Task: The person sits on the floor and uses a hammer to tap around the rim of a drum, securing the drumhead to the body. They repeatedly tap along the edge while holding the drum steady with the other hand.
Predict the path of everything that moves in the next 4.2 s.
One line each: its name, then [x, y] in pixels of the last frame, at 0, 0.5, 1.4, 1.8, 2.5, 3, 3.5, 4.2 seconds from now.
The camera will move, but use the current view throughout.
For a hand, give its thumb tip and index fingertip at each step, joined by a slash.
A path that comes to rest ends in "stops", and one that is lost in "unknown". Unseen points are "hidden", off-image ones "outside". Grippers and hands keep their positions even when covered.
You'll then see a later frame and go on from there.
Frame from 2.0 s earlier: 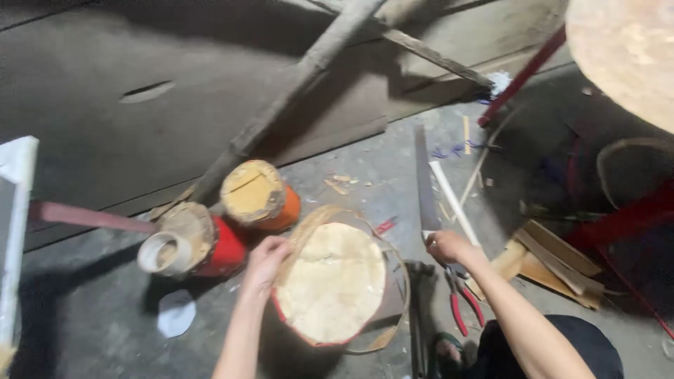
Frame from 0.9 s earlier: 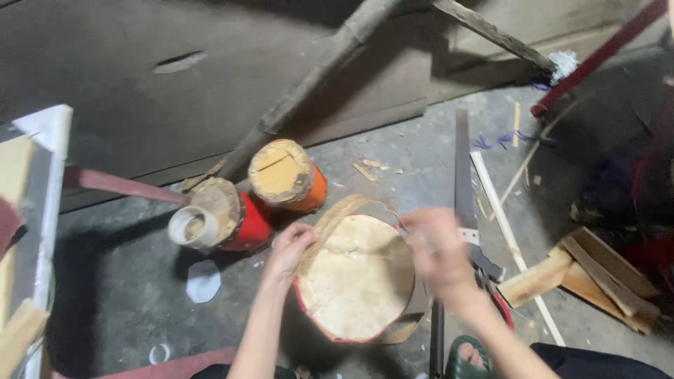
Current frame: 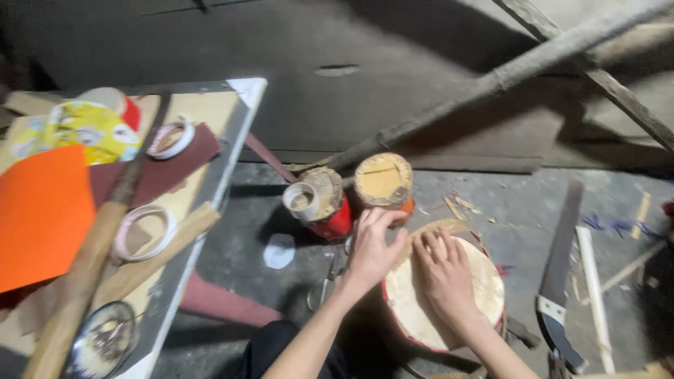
woven bamboo strip hoop: [434, 227] [413, 239] [409, 239] [409, 240] [411, 237] [428, 231] [431, 226] [432, 225]
small nail: hidden hidden hidden hidden hidden [397, 231] [408, 230] [410, 236]
left hand: [403, 229]/[405, 216] [167, 132]/[176, 140] [102, 349]/[100, 358] [98, 337]/[93, 325] [270, 323]/[272, 319] [401, 232]/[402, 232] [410, 232]/[412, 230] [409, 239]/[411, 237]

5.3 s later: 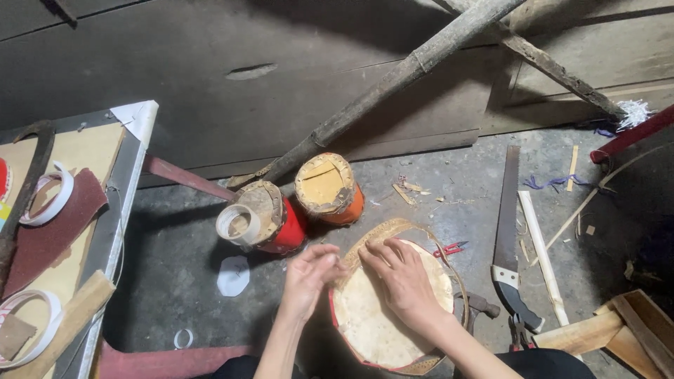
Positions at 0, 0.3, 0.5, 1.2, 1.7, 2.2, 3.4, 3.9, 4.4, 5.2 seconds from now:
small nail: [339, 256] [324, 245] [344, 245] [348, 246] [350, 248] [343, 254] [348, 248] [348, 251] [349, 251] hidden
left hand: [336, 259]/[339, 251] [326, 248]/[326, 243] [345, 247]/[347, 251] [347, 247]/[347, 249] [348, 249]/[349, 251] [339, 256]/[340, 258] [344, 250]/[346, 250] [343, 252]/[345, 256] [345, 255]/[347, 257] [352, 258]/[352, 256]
right hand: [375, 271]/[362, 250] [368, 272]/[362, 250] [370, 272]/[362, 251] [370, 272]/[365, 252] [374, 274]/[358, 250] [374, 275]/[360, 251] [385, 274]/[360, 251] stops

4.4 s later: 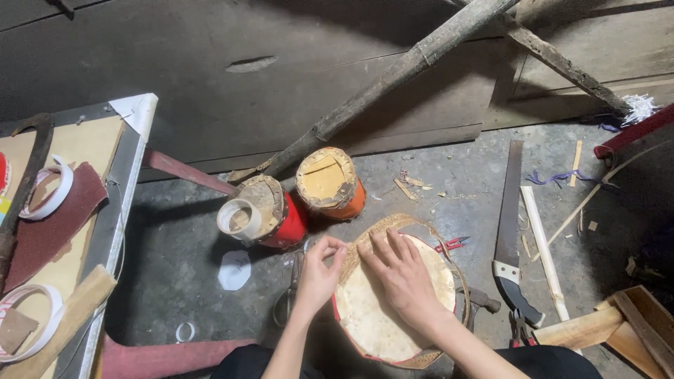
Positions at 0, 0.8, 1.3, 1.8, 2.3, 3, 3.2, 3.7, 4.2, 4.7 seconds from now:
woven bamboo strip hoop: [372, 230] [372, 230] [372, 230] [372, 230] [373, 230] [373, 232] [373, 234] [390, 233] [382, 236] [372, 242]
claw hammer: [473, 312] [473, 312] [473, 312] [473, 312] [473, 312] [473, 312] [473, 312] [473, 312] [468, 340] [473, 341]
small nail: [348, 246] hidden hidden hidden [355, 250] [353, 252] [358, 253] [357, 255] stops
left hand: [344, 250]/[346, 252] [350, 253]/[351, 251] [348, 254]/[351, 250] [353, 253]/[353, 251] [353, 255]/[356, 249] [353, 257]/[357, 249] [354, 256]/[358, 253] [358, 258]/[361, 253] [355, 258]/[358, 254] [353, 262]/[356, 256]
right hand: [386, 271]/[359, 245] [389, 270]/[361, 246] [385, 270]/[360, 247] [385, 270]/[360, 247] [385, 271]/[360, 247] [385, 267]/[360, 246] [394, 264]/[369, 238] [538, 291]/[534, 296] [450, 343]/[471, 330] [464, 352]/[473, 350]

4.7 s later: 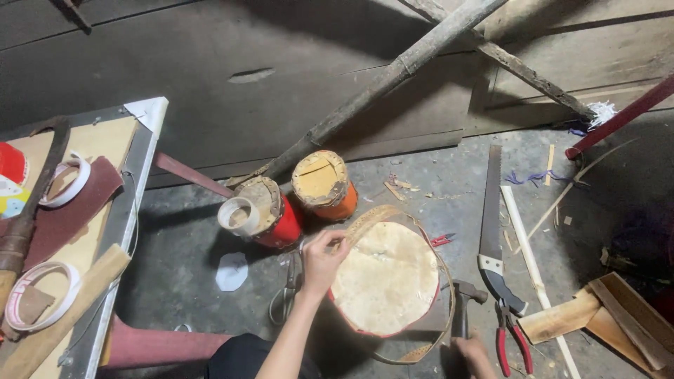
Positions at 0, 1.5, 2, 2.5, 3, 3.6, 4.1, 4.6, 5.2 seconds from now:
woven bamboo strip hoop: [362, 223] [371, 212] [364, 209] [370, 210] [370, 211] [365, 206] [365, 207] [364, 209] [359, 218]
claw hammer: [460, 328] [342, 271] [345, 266] [344, 263] [351, 260] [353, 257] [351, 259] [345, 259] [444, 254]
right hand: [453, 340]/[462, 340] [366, 295]/[369, 253] [369, 293]/[372, 250] [365, 289]/[368, 250] [370, 290]/[371, 249] [377, 294]/[377, 250] [371, 293]/[371, 250] [362, 290]/[364, 249] [446, 258]/[445, 247]

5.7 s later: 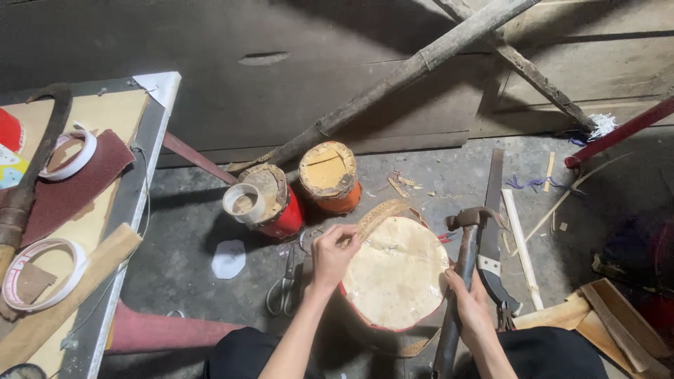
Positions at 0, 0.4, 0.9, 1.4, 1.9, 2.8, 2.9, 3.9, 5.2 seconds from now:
woven bamboo strip hoop: [374, 217] [375, 219] [376, 217] [376, 212] [387, 206] [383, 205] [384, 207] [382, 208] [372, 212]
claw hammer: [459, 290] [459, 294] [459, 290] [466, 267] [385, 263] [381, 261] [380, 259] [378, 259] [468, 251]
right hand: [447, 271]/[448, 264] [446, 281]/[450, 272] [446, 281]/[451, 268] [444, 280]/[447, 270] [382, 282]/[386, 241] [383, 283]/[385, 240] [382, 281]/[383, 239] [380, 283]/[382, 241] [460, 259]/[476, 215]

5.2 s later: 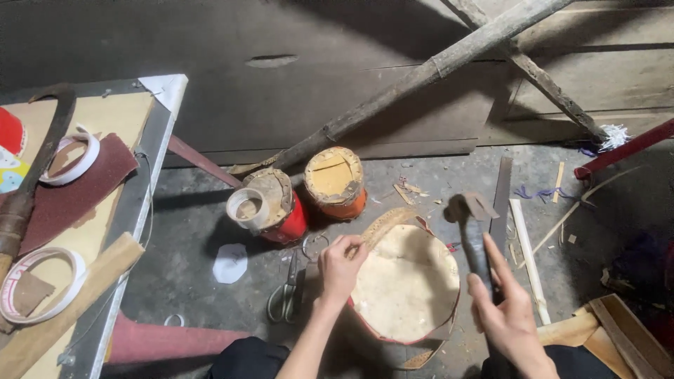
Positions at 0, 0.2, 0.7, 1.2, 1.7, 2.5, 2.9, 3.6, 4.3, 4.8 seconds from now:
woven bamboo strip hoop: [380, 225] [382, 226] [391, 225] [390, 226] [390, 224] [382, 228] [392, 216] [395, 215] [392, 217] [389, 218]
claw hammer: [480, 272] [502, 286] [485, 294] [479, 297] [473, 293] [492, 277] [410, 287] [392, 277] [392, 277] [383, 275]
right hand: [472, 280]/[490, 234] [493, 284]/[510, 250] [458, 284]/[490, 245] [456, 284]/[483, 250] [454, 283]/[478, 252] [470, 282]/[497, 245] [409, 306]/[406, 260] [395, 298]/[392, 251] [397, 303]/[392, 254] [387, 300]/[382, 252]

